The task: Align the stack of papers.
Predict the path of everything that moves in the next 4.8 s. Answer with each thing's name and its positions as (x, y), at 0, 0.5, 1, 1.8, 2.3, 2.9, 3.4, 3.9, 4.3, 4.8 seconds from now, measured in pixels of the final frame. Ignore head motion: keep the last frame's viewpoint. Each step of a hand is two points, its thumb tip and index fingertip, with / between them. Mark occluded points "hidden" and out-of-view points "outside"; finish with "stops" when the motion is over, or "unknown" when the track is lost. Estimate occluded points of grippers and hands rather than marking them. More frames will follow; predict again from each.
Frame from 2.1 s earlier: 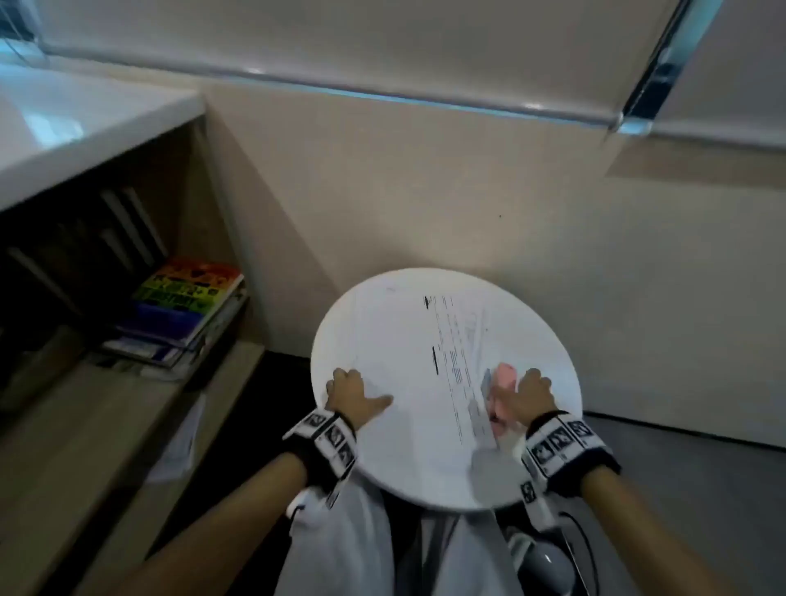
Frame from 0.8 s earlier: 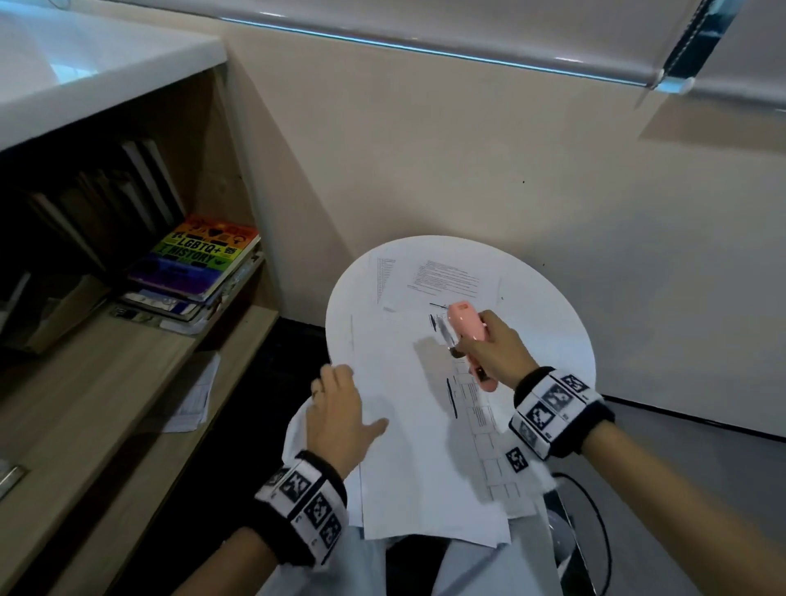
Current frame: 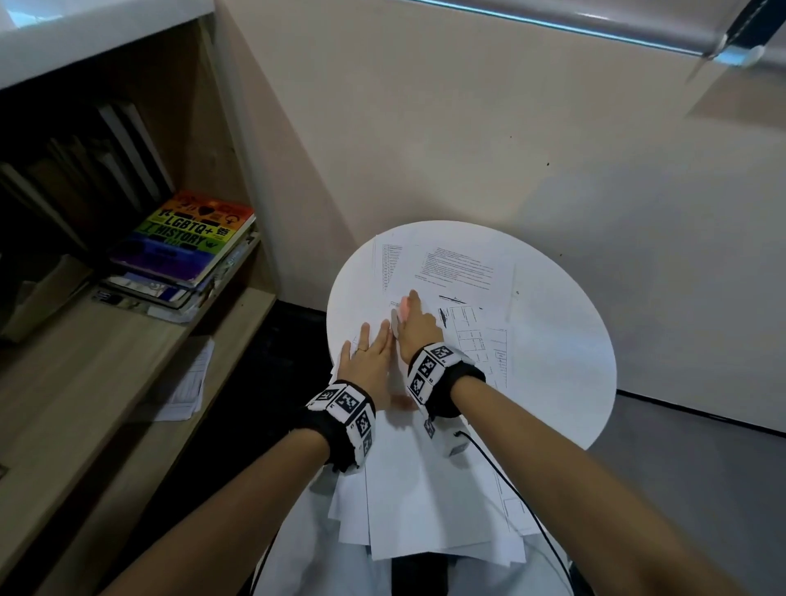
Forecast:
pink stapler: (403, 310) (404, 295) (480, 330) (478, 316) (474, 295) (644, 419) outside outside outside (520, 367)
paper stack with grid edge and two black marks: (430, 442) (428, 444) (433, 435) (437, 441) (433, 436) (410, 409) (410, 409) (410, 409) (410, 409) (423, 422)
left hand: (409, 395)/(391, 322) (415, 407)/(392, 326) (441, 381)/(412, 325) (459, 394)/(456, 335) (457, 394)/(455, 335) (617, 429)/(608, 418) (665, 529)/(675, 534) (558, 546)/(548, 539) (674, 527)/(680, 562) (400, 365)/(343, 332)
right hand: (401, 315)/(416, 289) (403, 296)/(420, 273) (470, 329)/(483, 310) (474, 320)/(486, 300) (472, 302)/(484, 276) (640, 433)/(656, 386) outside outside outside (499, 401)/(519, 392)

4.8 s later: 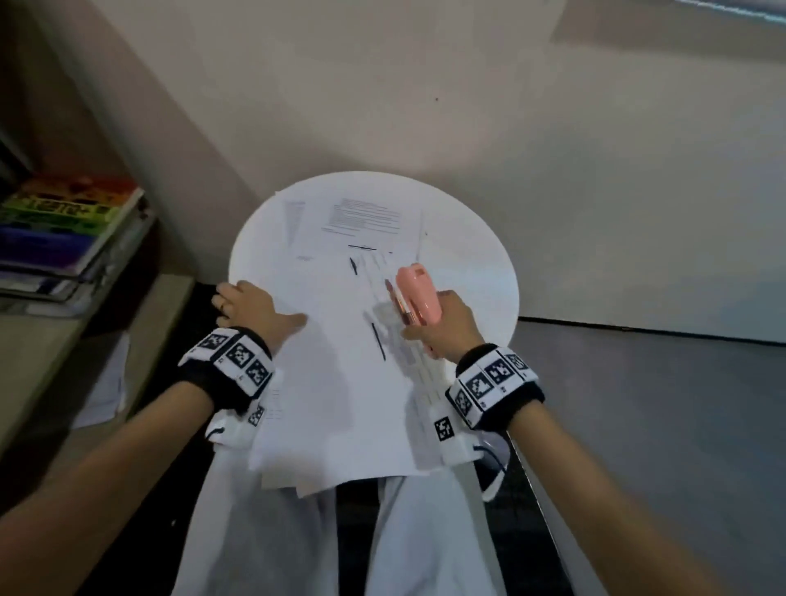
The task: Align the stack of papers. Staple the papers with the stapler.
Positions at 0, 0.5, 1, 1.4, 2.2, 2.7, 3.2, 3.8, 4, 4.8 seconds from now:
pink stapler: (418, 296) (402, 279) (434, 295) (438, 296) (440, 295) (506, 174) (518, 156) outside outside outside
paper stack with grid edge and two black marks: (344, 369) (339, 362) (354, 379) (357, 378) (345, 370) (330, 151) (336, 149) (265, 116) (256, 133) (287, 138)
left hand: (307, 317)/(243, 293) (293, 313)/(271, 288) (315, 310)/(307, 287) (305, 311)/(273, 293) (310, 281)/(306, 279) (267, 107)/(250, 99) (279, 108)/(263, 100) (277, 117)/(271, 134) (277, 112)/(267, 133) (229, 91)/(231, 99)
right hand: (403, 332)/(420, 320) (386, 319)/(398, 308) (413, 332)/(430, 321) (416, 332)/(430, 322) (417, 325)/(431, 320) (434, 190)/(464, 183) (440, 178)/(468, 163) outside outside outside

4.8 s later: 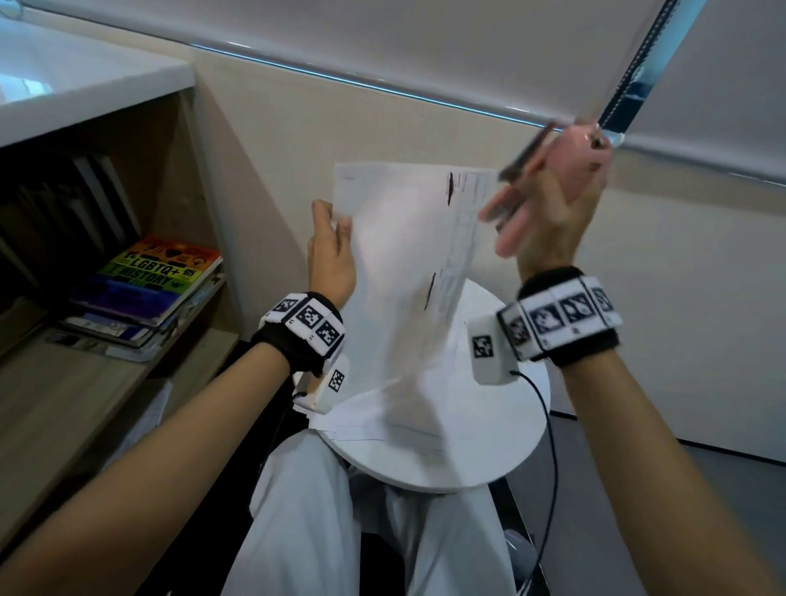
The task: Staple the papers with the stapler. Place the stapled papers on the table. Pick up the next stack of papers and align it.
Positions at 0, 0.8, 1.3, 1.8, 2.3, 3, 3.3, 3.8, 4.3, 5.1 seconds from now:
pink stapler: (561, 170) (560, 377) (578, 406) (542, 382) (490, 405) (477, 386) (464, 358) (467, 366) (372, 342) (361, 320)
paper stack with grid edge and two black marks: (403, 264) (479, 365) (519, 389) (493, 379) (500, 363) stops
paper stack with paragraph text and black line: (399, 412) (399, 412) (409, 346) (370, 351) (370, 348) (377, 353) (371, 353) (384, 423) (375, 435) (382, 439)
paper stack with printed tables: hidden hidden (350, 294) (315, 290) (316, 292) (339, 318) stops
left hand: (345, 213)/(343, 218) (405, 316)/(384, 303) (378, 367)/(332, 338) (322, 358)/(296, 331) (338, 351)/(303, 338) (345, 346)/(326, 342) (334, 334)/(314, 322) (340, 427)/(346, 409) (365, 408)/(352, 343) (365, 416)/(352, 359)
right hand: (517, 177)/(551, 145) (539, 368)/(527, 365) (562, 408)/(563, 408) (532, 396)/(535, 395) (481, 413)/(480, 401) (457, 388)/(462, 369) (447, 343)/(444, 350) (448, 355)/(450, 358) (359, 342)/(374, 323) (358, 324)/(374, 302)

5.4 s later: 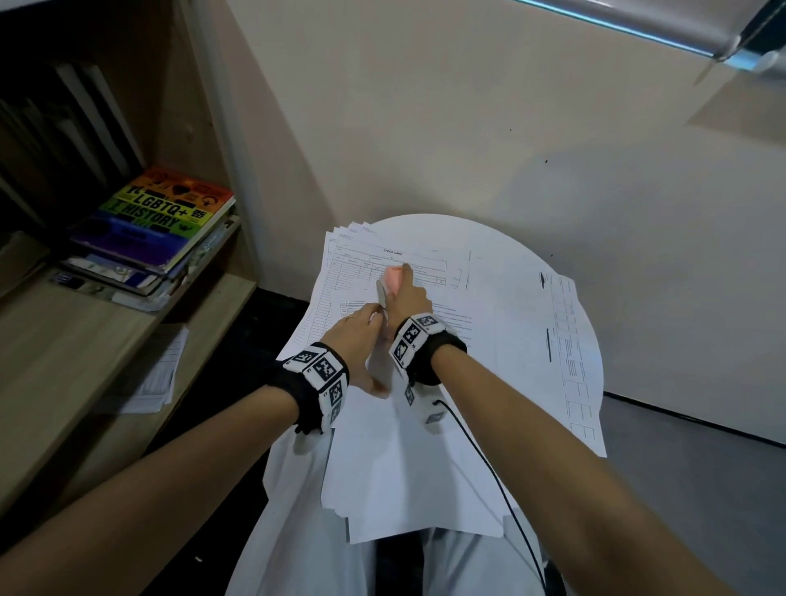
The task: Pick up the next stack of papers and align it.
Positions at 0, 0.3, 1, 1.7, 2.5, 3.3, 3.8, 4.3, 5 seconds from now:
pink stapler: (393, 281) (431, 282) (464, 308) (461, 292) (543, 326) outside outside (661, 458) (499, 358)
paper stack with paragraph text and black line: (411, 430) (410, 418) (425, 425) (424, 425) (458, 439) (458, 439) (458, 439) (458, 439) (424, 406)
left hand: (390, 399)/(380, 324) (385, 397)/(382, 305) (438, 372)/(443, 321) (436, 374)/(445, 327) (522, 332)/(518, 332) (585, 559)/(576, 551) (569, 548)/(579, 559) (528, 360)/(517, 352) (391, 383)/(356, 342)
right hand: (390, 287)/(411, 265) (417, 278)/(438, 267) (460, 313)/(472, 292) (459, 298)/(473, 282) (531, 334)/(553, 295) outside outside (606, 470)/(630, 470) (471, 381)/(484, 372)

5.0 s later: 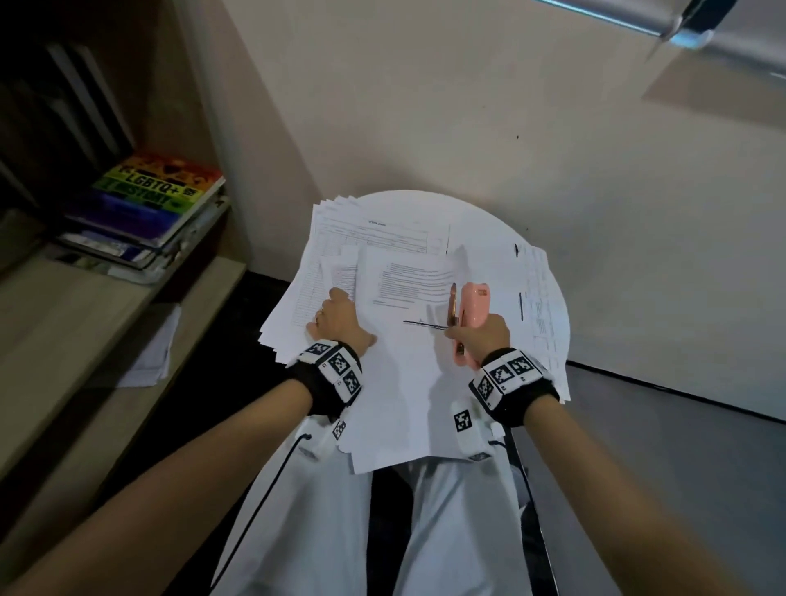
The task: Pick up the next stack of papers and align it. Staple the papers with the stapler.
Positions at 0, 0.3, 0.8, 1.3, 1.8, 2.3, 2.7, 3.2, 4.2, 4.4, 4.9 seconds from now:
pink stapler: (473, 313) (477, 308) (500, 313) (471, 321) (467, 317) (469, 316) (472, 317) (525, 282) (583, 217) (586, 207) (595, 192)
paper stack with paragraph text and black line: (405, 356) (424, 365) (428, 366) (430, 388) (422, 384) (425, 382) (427, 382) (432, 307) (473, 215) (480, 192) (477, 208)
left hand: (375, 338)/(342, 303) (365, 322)/(358, 328) (355, 324)/(328, 294) (335, 309)/(309, 288) (344, 292)/(340, 289) (390, 291)/(359, 288) (383, 298)/(377, 294) (410, 227)/(401, 216) (421, 137)/(414, 127) (423, 121)/(414, 120) (413, 134)/(416, 131)
right hand: (448, 334)/(461, 328) (463, 332)/(471, 322) (479, 339)/(485, 329) (467, 350)/(471, 339) (464, 345)/(469, 334) (463, 343)/(469, 333) (469, 347)/(470, 339) (488, 298)/(494, 288) (516, 215)/(541, 204) (521, 204)/(542, 193) (534, 194)/(568, 177)

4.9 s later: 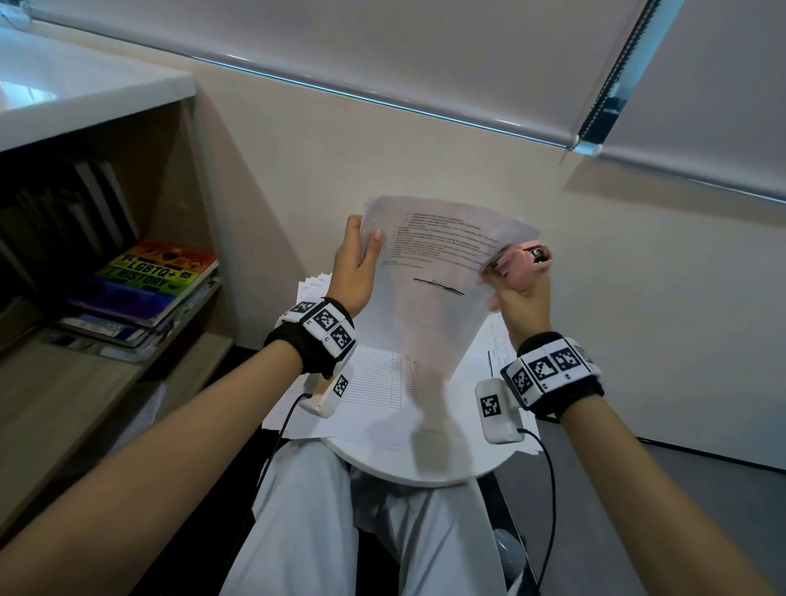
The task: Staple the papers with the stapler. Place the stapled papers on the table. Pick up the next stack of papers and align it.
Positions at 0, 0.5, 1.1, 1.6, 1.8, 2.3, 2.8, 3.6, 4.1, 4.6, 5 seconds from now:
pink stapler: (523, 265) (430, 142) (406, 138) (516, 261) (528, 305) (515, 354) (416, 364) (405, 365) (401, 365) (425, 346) (476, 388)
paper stack with paragraph text and black line: (430, 283) (468, 244) (450, 231) (425, 242) (465, 275) (474, 357) (455, 333) stops
paper stack with printed tables: (368, 383) (368, 383) (368, 383) (368, 383) (368, 383) (359, 352) (357, 353) (345, 342) (340, 338) (346, 319) (394, 416)
left hand: (378, 228)/(379, 227) (380, 225)/(382, 235) (378, 226)/(375, 221) (370, 183)/(365, 165) (408, 216)/(406, 199) (330, 351)/(294, 334) (329, 336)/(291, 321) (315, 325)/(315, 313) (298, 324)/(337, 286) (301, 272)/(303, 265) (337, 369)/(336, 352)
right hand: (476, 269)/(503, 255) (401, 125)/(396, 152) (378, 128)/(377, 157) (502, 250)/(504, 242) (512, 294)/(503, 298) (497, 345)/(505, 363) (402, 355)/(401, 364) (392, 358)/(411, 337) (388, 358)/(391, 359) (412, 336)/(407, 339) (459, 377)/(460, 391)

